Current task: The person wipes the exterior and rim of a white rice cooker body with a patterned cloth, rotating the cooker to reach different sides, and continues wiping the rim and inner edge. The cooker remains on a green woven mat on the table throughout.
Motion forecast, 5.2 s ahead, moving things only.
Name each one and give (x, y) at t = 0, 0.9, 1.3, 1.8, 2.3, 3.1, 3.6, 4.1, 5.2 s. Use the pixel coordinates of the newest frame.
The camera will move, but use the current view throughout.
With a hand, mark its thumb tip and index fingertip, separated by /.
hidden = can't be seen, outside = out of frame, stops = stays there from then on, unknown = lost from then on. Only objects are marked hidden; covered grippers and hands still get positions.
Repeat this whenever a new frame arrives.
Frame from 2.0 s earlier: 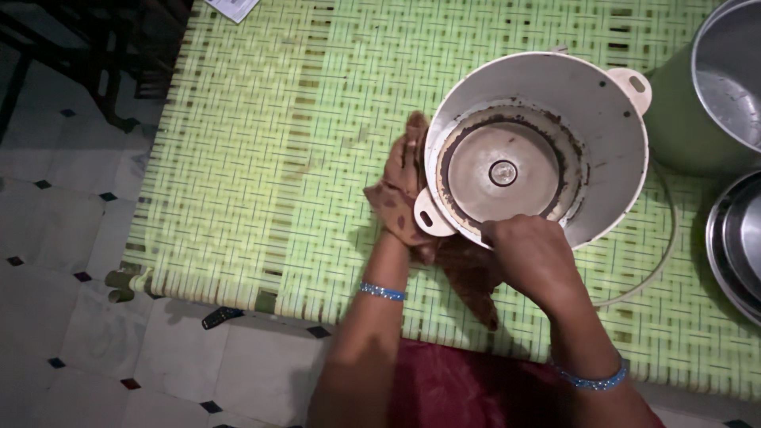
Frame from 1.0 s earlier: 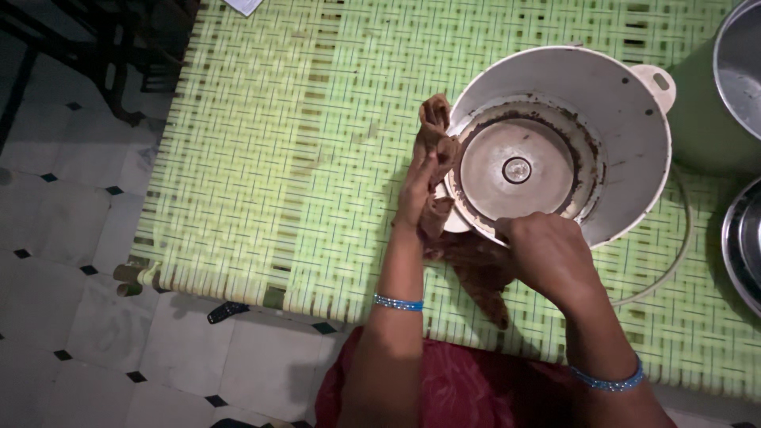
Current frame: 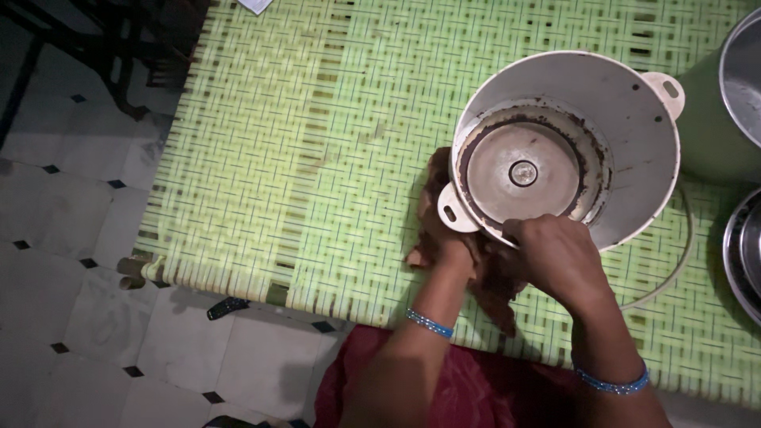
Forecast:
white rice cooker body: (564, 152) (567, 151) (570, 145) (575, 145) (575, 142) (578, 145) (578, 143) (578, 143) (571, 144)
brown patterned cloth: (476, 252) (457, 248) (463, 253) (459, 249) (461, 248) stops
left hand: (424, 180)/(437, 153) (433, 204)/(429, 212) (473, 227)/(443, 195) (456, 200)/(449, 191) (481, 214)/(444, 183) (469, 196)/(454, 180) (489, 220)/(451, 178) (469, 202)/(454, 185) (448, 172)/(447, 183)

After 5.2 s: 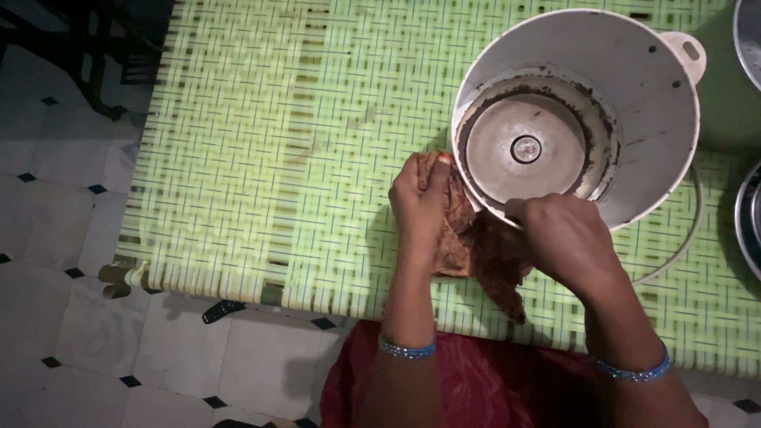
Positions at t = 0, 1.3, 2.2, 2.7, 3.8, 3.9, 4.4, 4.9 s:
white rice cooker body: (573, 122) (577, 121) (578, 122) (576, 124) (575, 126) (575, 125) (588, 115) (536, 110)
brown patterned cloth: (464, 233) (462, 235) (465, 233) (449, 232) (466, 243) (468, 242) (466, 236) (461, 213)
left hand: (444, 159)/(443, 170) (470, 195)/(453, 166) (434, 159)/(444, 162) (402, 158)/(404, 154) (447, 167)/(434, 178) (439, 163)/(431, 175) (422, 153)/(419, 164) (420, 164)/(407, 143)
right hand: (516, 238)/(518, 224) (518, 238)/(519, 222) (508, 233)/(520, 225) (514, 233)/(519, 219) (510, 230)/(515, 224) (508, 228)/(514, 224) (508, 222)/(520, 216) (544, 185)/(550, 170)

